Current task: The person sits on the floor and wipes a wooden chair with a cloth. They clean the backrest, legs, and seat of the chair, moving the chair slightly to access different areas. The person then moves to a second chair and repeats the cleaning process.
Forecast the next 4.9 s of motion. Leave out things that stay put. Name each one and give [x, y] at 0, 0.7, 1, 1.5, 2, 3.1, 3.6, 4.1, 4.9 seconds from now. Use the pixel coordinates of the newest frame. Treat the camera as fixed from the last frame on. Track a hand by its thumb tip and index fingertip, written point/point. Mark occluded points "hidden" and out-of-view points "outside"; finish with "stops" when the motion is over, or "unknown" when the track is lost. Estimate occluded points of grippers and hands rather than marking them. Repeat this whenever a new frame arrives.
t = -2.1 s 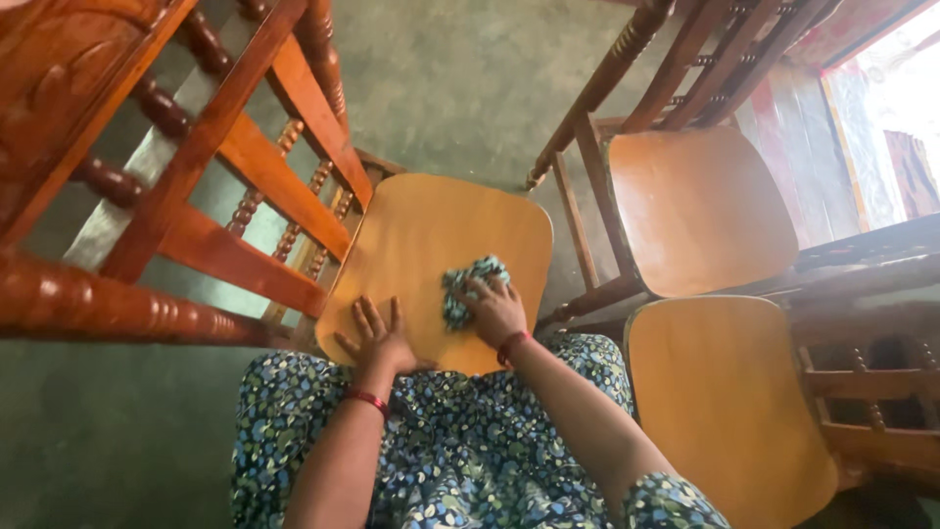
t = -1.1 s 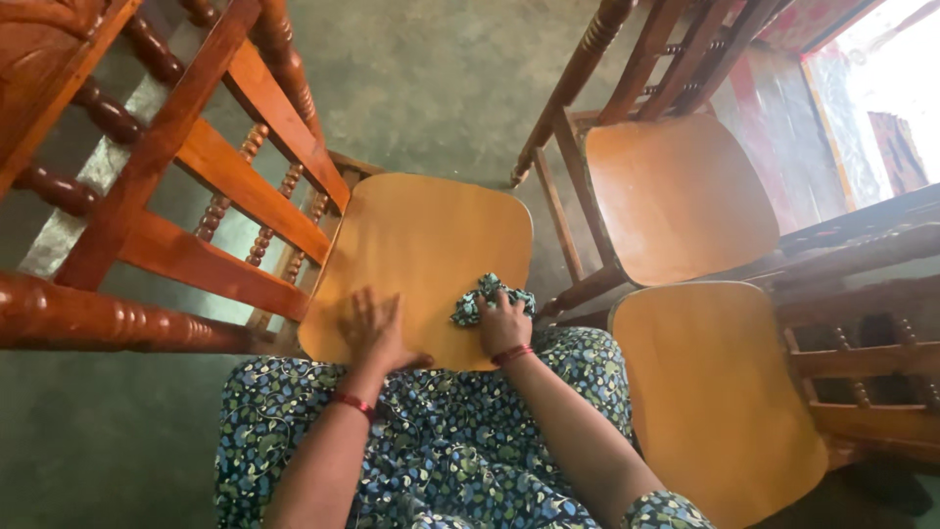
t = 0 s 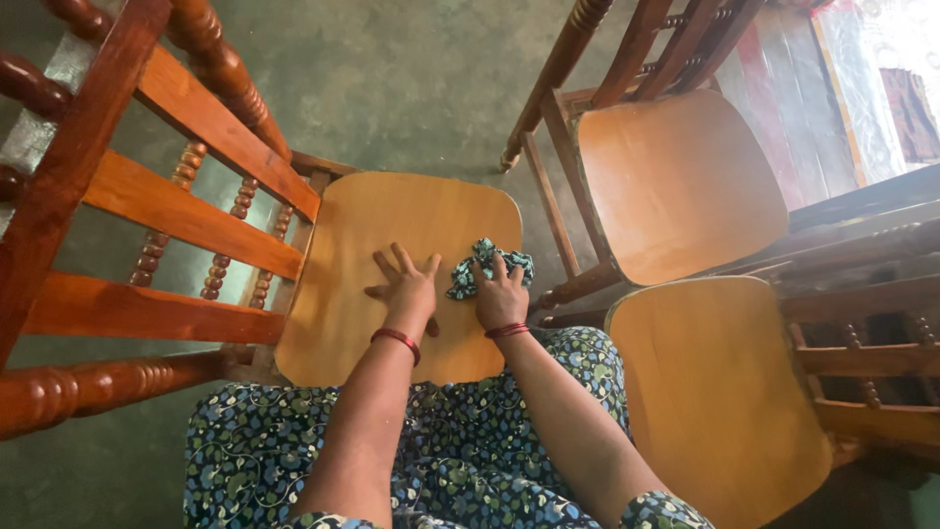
teal and black patterned cloth: [489, 270] [491, 269] [490, 270] [506, 218] [504, 279] [373, 219] [472, 188] [448, 311] [369, 226]
left hand: [427, 335]/[435, 253] [431, 335]/[433, 257] [440, 329]/[386, 260] [437, 347]/[383, 271] [437, 341]/[382, 266] [444, 345]/[391, 277] [446, 346]/[394, 270] [399, 331]/[361, 299] [374, 307]/[348, 292]
right hand: [487, 289]/[474, 266] [486, 288]/[475, 264] [472, 296]/[475, 265] [488, 240]/[486, 218] [493, 299]/[490, 276] [362, 256]/[338, 223] [460, 206]/[455, 174] [429, 347]/[427, 308] [368, 259]/[345, 247]

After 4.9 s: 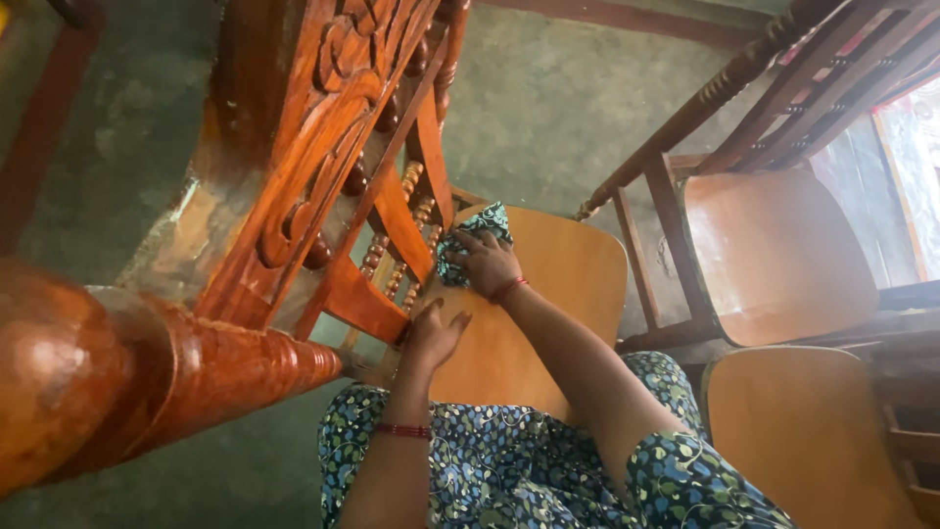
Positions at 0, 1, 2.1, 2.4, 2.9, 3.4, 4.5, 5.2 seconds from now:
teal and black patterned cloth: [472, 242] [506, 386] [523, 380] [542, 363] [520, 292] [550, 238] [546, 360] [512, 282]
left hand: [468, 315]/[439, 301] [473, 338]/[443, 319] [480, 368]/[450, 317] [481, 368]/[452, 311] [487, 377]/[457, 314] [490, 375]/[453, 311] [485, 364]/[456, 299] [490, 373]/[460, 311]
right hand: [467, 271]/[447, 259] [505, 428]/[481, 407] [507, 418]/[497, 401] [538, 400]/[515, 370] [493, 315]/[490, 292] [529, 256]/[523, 231] [541, 398]/[519, 384] [488, 308]/[488, 281]

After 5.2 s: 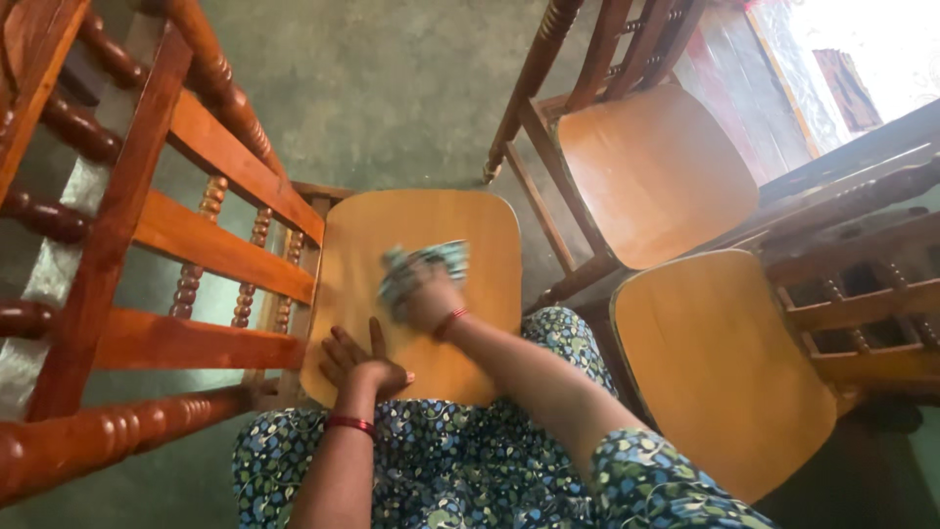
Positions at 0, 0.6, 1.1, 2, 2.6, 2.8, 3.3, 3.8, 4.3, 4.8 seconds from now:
teal and black patterned cloth: [421, 273] [493, 228] [462, 333] [452, 281] [347, 291] [398, 214] [360, 306] [487, 293] [371, 364] [473, 316]
left hand: [414, 373]/[371, 317] [416, 373]/[373, 315] [411, 370]/[368, 311] [415, 378]/[376, 315] [419, 378]/[378, 325] [420, 377]/[375, 318] [422, 383]/[381, 326] [377, 348]/[348, 335] [350, 328]/[348, 332] [376, 322]/[363, 327]
right hand: [403, 306]/[397, 278] [480, 249]/[473, 218] [458, 357]/[446, 345] [456, 298]/[446, 285] [354, 308]/[337, 298] [400, 244]/[384, 222] [379, 333]/[349, 313] [497, 322]/[475, 296] [364, 417]/[355, 397] [469, 345]/[460, 316]

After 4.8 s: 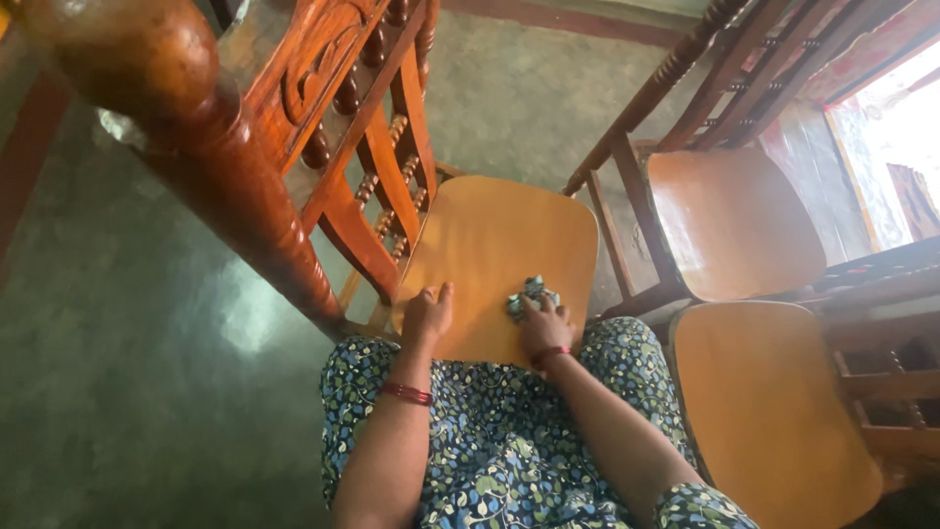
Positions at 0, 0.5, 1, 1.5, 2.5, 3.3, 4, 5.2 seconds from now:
teal and black patterned cloth: [532, 300] [431, 258] [528, 211] [546, 289] [442, 291] [566, 262] [488, 347] [478, 297]
left hand: [449, 283]/[433, 289] [454, 283]/[427, 268] [459, 286]/[432, 278] [465, 292]/[437, 279] [455, 289]/[429, 282] [463, 297]/[429, 279] [454, 327]/[421, 290] [395, 269]/[381, 271]
right hand: [522, 324]/[519, 298] [436, 292]/[422, 269] [527, 236]/[515, 206] [540, 318]/[536, 285] [433, 334]/[425, 310] [547, 278]/[559, 250] [494, 370]/[487, 341] [482, 305]/[480, 287]

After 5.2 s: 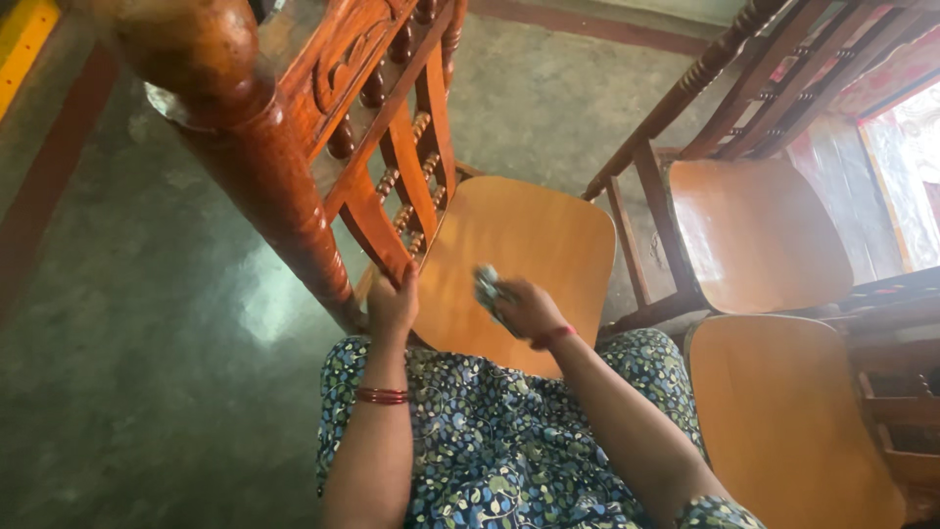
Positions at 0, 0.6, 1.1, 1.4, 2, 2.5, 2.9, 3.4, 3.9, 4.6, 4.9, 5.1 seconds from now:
teal and black patterned cloth: [492, 294] [416, 281] [445, 182] [412, 168] [461, 185] [458, 191] [460, 273] [485, 197] [576, 248] [531, 297] [573, 229] [557, 211]
left hand: [411, 262]/[397, 263] [376, 259]/[390, 246] [378, 257]/[394, 254] [407, 272]/[385, 276] [462, 281]/[406, 293] [454, 269]/[419, 271] [446, 264]/[416, 269] [455, 267]/[425, 270] [470, 269]/[437, 266] [504, 342]/[462, 275] stops
right hand: [496, 302]/[494, 284] [412, 310]/[406, 280] [457, 207]/[456, 170] [417, 205]/[419, 157] [477, 201]/[473, 170] [454, 213]/[455, 183] [447, 320]/[437, 289] [485, 224]/[472, 196] [556, 270]/[573, 239] [534, 320]/[522, 304] [569, 248]/[561, 226] [540, 231]/[547, 205]

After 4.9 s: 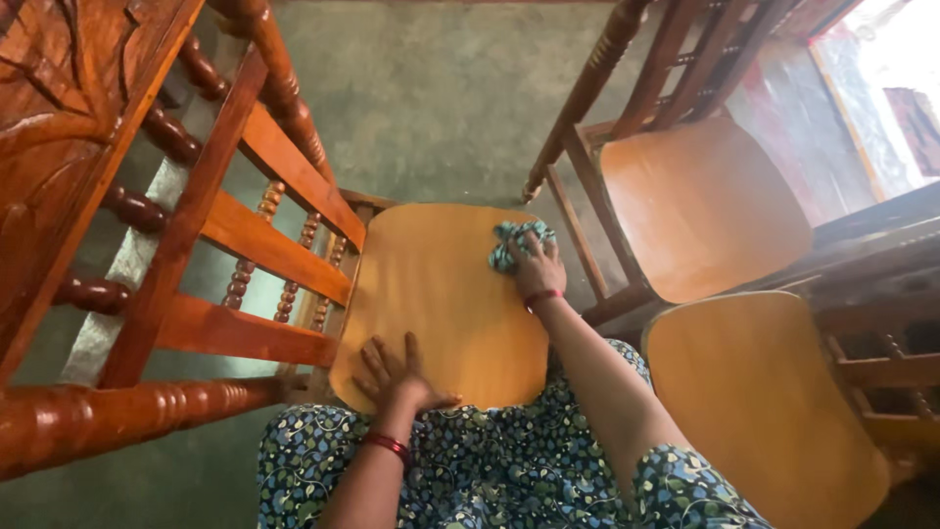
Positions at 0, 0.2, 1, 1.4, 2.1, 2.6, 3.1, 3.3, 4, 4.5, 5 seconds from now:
teal and black patterned cloth: [520, 245] [498, 229] [522, 296] [473, 345] [425, 288] [527, 277] [524, 278] [510, 245] [417, 311] [486, 334] [412, 369]
left hand: [459, 401]/[406, 332] [461, 402]/[407, 332] [459, 395]/[404, 327] [461, 398]/[402, 327] [463, 406]/[408, 328] [467, 404]/[408, 331] [469, 407]/[413, 333] [473, 412]/[418, 336] [471, 416]/[415, 338] [377, 324]/[366, 319] [359, 324]/[367, 327]
right hand: [518, 267]/[507, 245] [484, 255]/[486, 224] [511, 323]/[509, 296] [475, 372]/[457, 351] [428, 316]/[412, 298] [521, 304]/[510, 271] [516, 302]/[509, 273] [481, 270]/[495, 238] [420, 350]/[401, 319] [477, 375]/[467, 343] [422, 404]/[402, 385]

